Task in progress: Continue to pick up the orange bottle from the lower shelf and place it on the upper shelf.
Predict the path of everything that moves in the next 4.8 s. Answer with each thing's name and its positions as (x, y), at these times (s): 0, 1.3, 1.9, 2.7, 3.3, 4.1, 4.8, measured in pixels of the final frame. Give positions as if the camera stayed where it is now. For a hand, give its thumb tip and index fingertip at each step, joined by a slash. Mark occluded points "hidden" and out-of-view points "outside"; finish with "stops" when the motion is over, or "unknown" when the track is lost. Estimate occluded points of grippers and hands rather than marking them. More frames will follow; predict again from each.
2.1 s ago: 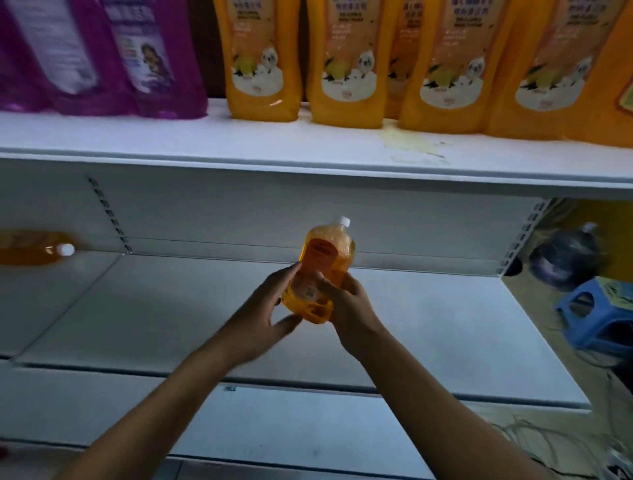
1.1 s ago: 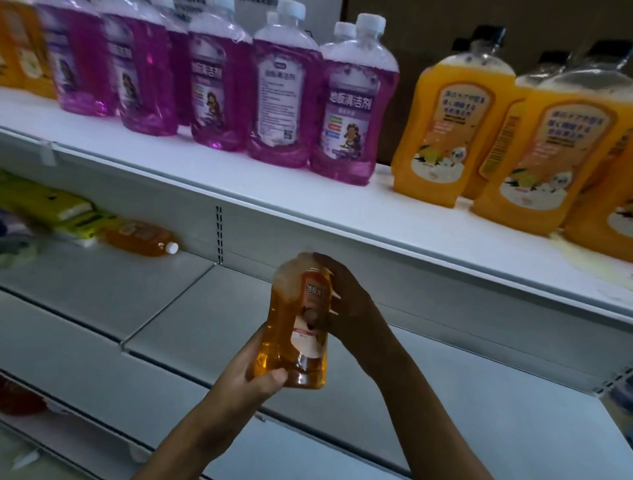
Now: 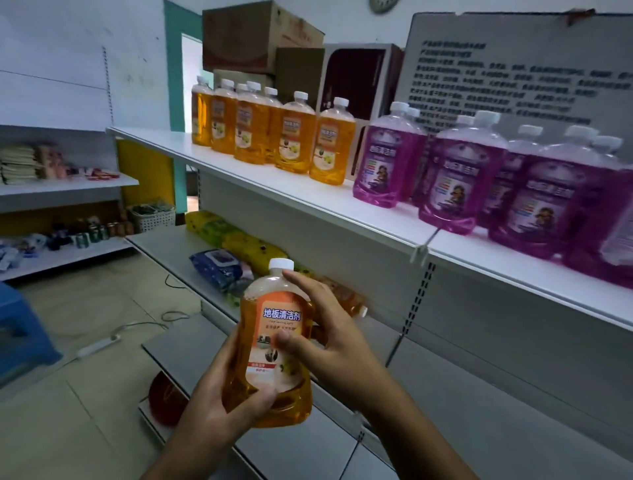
orange floor cleaner bottle: (274, 348) (264, 137) (290, 144) (294, 138) (290, 146) stops
left hand: (280, 399)/(260, 320) (225, 156)/(244, 121) (257, 162)/(265, 130) (255, 161)/(263, 157) (218, 131)/(231, 130) (248, 275)/(255, 270) (318, 306)/(331, 279)
right hand: (275, 329)/(284, 272) (224, 133)/(228, 73) (263, 147)/(258, 90) (279, 146)/(278, 95) (226, 160)/(248, 114) (261, 324)/(273, 311) (327, 302)/(353, 302)

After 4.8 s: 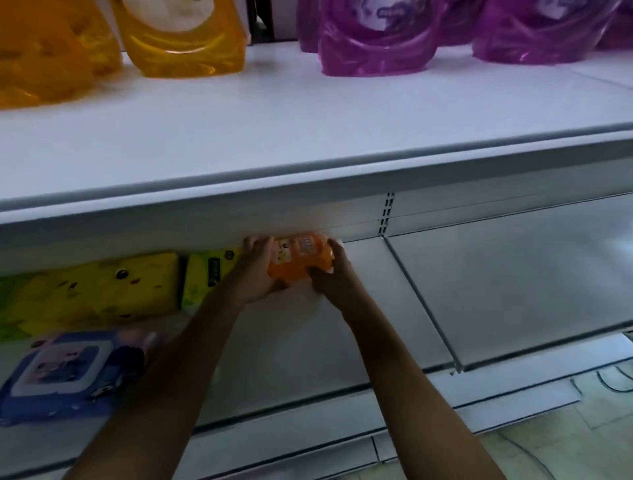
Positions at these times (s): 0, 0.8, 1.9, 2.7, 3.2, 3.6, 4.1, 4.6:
orange floor cleaner bottle: (299, 256) (284, 269) (277, 422) hidden outside outside outside outside
left hand: (291, 286)/(271, 238) (296, 308)/(290, 277) (312, 465)/(292, 384) unknown
right hand: (302, 273)/(321, 245) (279, 271)/(285, 223) (263, 448)/(263, 332) unknown

